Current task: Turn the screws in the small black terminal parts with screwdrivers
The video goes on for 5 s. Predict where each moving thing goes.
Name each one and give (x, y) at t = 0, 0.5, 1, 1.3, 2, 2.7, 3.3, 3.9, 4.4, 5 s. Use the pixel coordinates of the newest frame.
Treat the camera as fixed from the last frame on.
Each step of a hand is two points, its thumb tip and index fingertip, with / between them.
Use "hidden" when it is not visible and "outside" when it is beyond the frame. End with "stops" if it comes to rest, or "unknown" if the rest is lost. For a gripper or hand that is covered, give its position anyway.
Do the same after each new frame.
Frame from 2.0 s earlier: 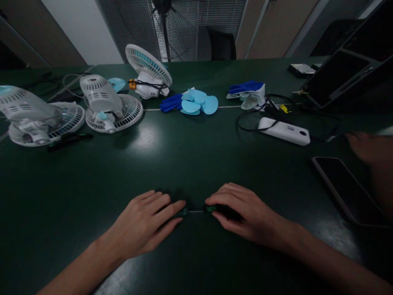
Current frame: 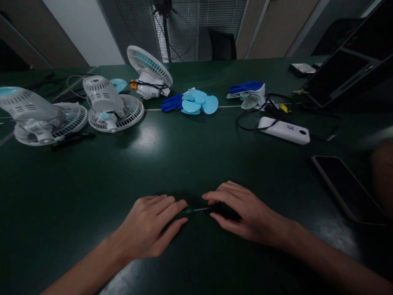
small black terminal housing: (218, 209) (219, 204) (244, 166) (265, 148) stops
right hand: (216, 216)/(202, 200) (224, 211)/(217, 199) (253, 173)/(250, 164) (270, 153)/(273, 148) (279, 157)/(281, 153) (280, 152)/(284, 152) (287, 146)/(284, 139) (271, 148)/(269, 141) (268, 147)/(268, 140) (267, 147)/(267, 142)

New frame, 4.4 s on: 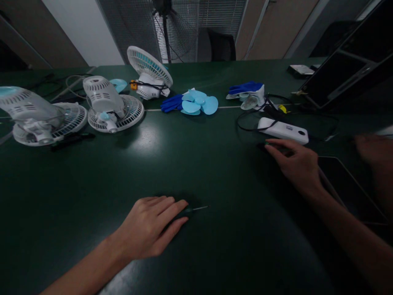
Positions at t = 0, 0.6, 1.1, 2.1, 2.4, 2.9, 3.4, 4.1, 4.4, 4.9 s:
green-handled screwdriver: (185, 211) (186, 211) (186, 211) (183, 215) (181, 218) (183, 216) (183, 215) (185, 210) (178, 200) (177, 200)
small black terminal housing: (263, 147) (263, 146) (263, 146) (219, 205) (215, 209) (217, 209) (217, 209) (214, 209) (212, 213) (228, 186)
small green terminal insert: hidden hidden hidden (213, 205) (211, 209) (211, 209) (211, 209) (195, 212) (189, 210) (211, 170)
left hand: (182, 220)/(189, 205) (183, 220)/(190, 205) (183, 220)/(189, 206) (179, 222)/(185, 210) (178, 222)/(185, 214) (181, 222)/(187, 212) (182, 221)/(188, 212) (181, 218)/(187, 203) (175, 209)/(181, 196) (176, 208)/(180, 195)
right hand: (268, 147)/(267, 141) (266, 148)/(267, 142) (266, 148)/(267, 142) (218, 211)/(208, 200) (215, 216)/(206, 207) (215, 214)/(207, 208) (215, 215)/(208, 209) (214, 214)/(209, 208) (213, 225)/(198, 205) (227, 196)/(214, 173)

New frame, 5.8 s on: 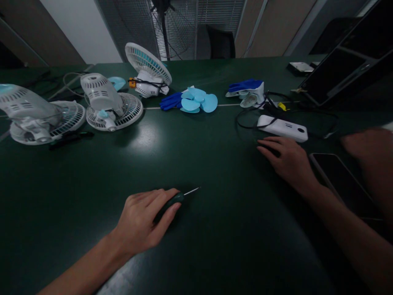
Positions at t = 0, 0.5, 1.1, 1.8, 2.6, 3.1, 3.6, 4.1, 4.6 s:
right hand: (261, 149)/(258, 142) (255, 147)/(254, 142) (260, 147)/(262, 144) (277, 141)/(279, 138) (285, 146)/(283, 138) (291, 144)/(286, 140) (288, 145)/(283, 139) (283, 147)/(279, 140) (277, 152)/(272, 145)

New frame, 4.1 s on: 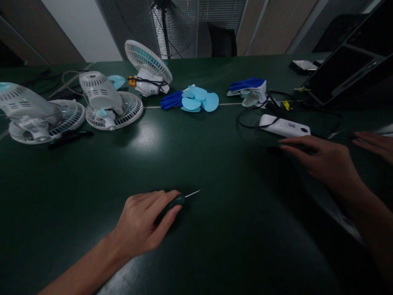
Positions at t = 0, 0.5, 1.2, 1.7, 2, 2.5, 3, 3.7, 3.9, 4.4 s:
green-handled screwdriver: (178, 200) (178, 200) (178, 201) (177, 200) (178, 199) (178, 200) (183, 207) (186, 212) (186, 213) (183, 209)
small black terminal housing: (274, 151) (274, 150) (274, 150) (274, 152) (273, 153) (268, 150) (220, 202) (217, 208) (217, 209) (214, 210)
small green terminal insert: hidden hidden hidden hidden (273, 150) (251, 171) (216, 202) (213, 207) (214, 209) hidden
left hand: (176, 210)/(180, 195) (176, 210)/(181, 196) (176, 209)/(181, 196) (175, 210)/(181, 195) (176, 208)/(181, 194) (177, 208)/(182, 195) (181, 214)/(187, 200) (183, 219)/(191, 206) (184, 221)/(192, 206) (178, 217)/(184, 199)
right hand: (286, 147)/(282, 140) (279, 153)/(274, 146) (278, 152)/(275, 147) unknown

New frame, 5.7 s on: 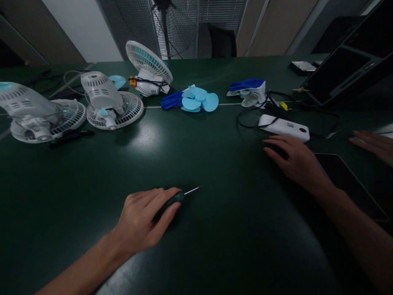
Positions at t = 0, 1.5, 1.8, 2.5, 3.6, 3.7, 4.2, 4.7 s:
small black terminal housing: (274, 148) (281, 148) (281, 148) (279, 147) (278, 147) (278, 146) (278, 146) (233, 172)
right hand: (268, 151)/(265, 142) (295, 142)/(290, 136) (296, 144)/(292, 140) (288, 148)/(285, 144) (285, 147)/(283, 142) (285, 147)/(283, 142) (285, 147)/(283, 143) (241, 181)/(233, 169)

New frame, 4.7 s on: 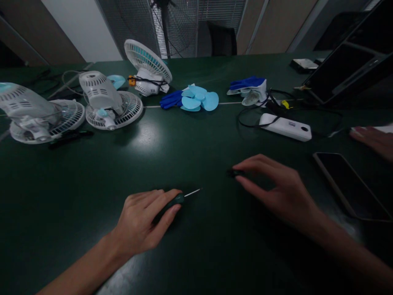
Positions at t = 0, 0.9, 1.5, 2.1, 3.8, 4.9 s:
green-handled screwdriver: (177, 199) (188, 211) (182, 205) stops
small black terminal housing: (235, 173) (219, 205) (212, 206) (275, 144) stops
small green terminal insert: (237, 172) (230, 190) (225, 202) hidden hidden hidden
left hand: (175, 207)/(181, 193) (182, 219)/(190, 203) (178, 214)/(185, 197) stops
right hand: (242, 182)/(234, 169) (216, 212)/(208, 203) (221, 210)/(213, 203) (282, 146)/(282, 140) unknown

